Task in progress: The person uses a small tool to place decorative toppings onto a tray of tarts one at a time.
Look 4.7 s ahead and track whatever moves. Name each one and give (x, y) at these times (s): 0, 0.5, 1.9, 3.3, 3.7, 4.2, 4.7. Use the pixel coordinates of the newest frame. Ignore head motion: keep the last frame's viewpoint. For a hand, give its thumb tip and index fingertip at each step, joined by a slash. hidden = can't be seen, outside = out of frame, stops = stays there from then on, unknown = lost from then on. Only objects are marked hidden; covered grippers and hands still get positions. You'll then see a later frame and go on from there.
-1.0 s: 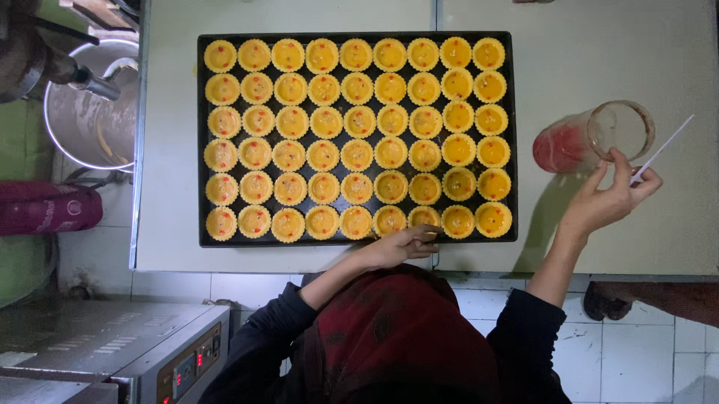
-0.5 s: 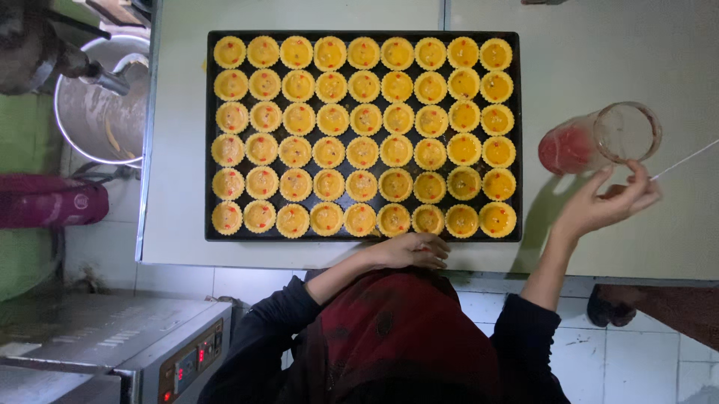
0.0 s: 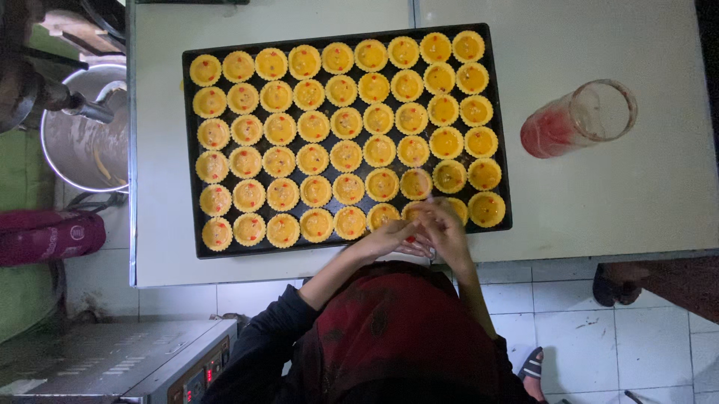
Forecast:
small white plastic spoon: (426, 189) (410, 191) hidden (620, 121) (595, 139) stops
left hand: (426, 223)/(432, 233) (417, 211)/(426, 238) (376, 228)/(383, 226) (385, 230)/(399, 217) (388, 223)/(404, 216) (386, 192)/(415, 195) (378, 192)/(417, 183)
right hand: (420, 215)/(413, 209) (404, 229)/(402, 211) (377, 228)/(376, 221) (623, 144)/(626, 134) (625, 125)/(642, 114) (401, 220)/(397, 208) (610, 146)/(602, 133)

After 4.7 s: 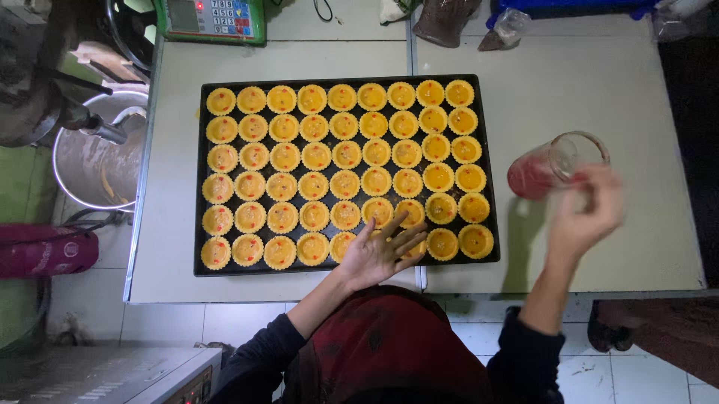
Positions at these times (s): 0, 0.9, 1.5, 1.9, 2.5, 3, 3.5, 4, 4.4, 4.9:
black baking tray of yellow tarts: (346, 171) (343, 172) (344, 174) (343, 175) (342, 177) (334, 202) (328, 209) (327, 209) (329, 206) (333, 204)
left hand: (374, 217)/(410, 211) (191, 255)/(172, 252) (192, 249)/(193, 246) (192, 248)/(194, 245) (192, 251)/(196, 252) (185, 288)/(189, 287) (181, 294)/(184, 293) (180, 293)/(184, 291) (174, 276)/(177, 275) (176, 268)/(177, 269)
right hand: (581, 184)/(573, 173) (492, 223)/(494, 222) (498, 217)/(495, 223) (497, 217)/(495, 221) (494, 220)/(494, 223) (493, 236)/(492, 241) (490, 241)/(489, 245) (489, 243)/(488, 246) (486, 253)/(484, 256) (484, 256)/(482, 261)

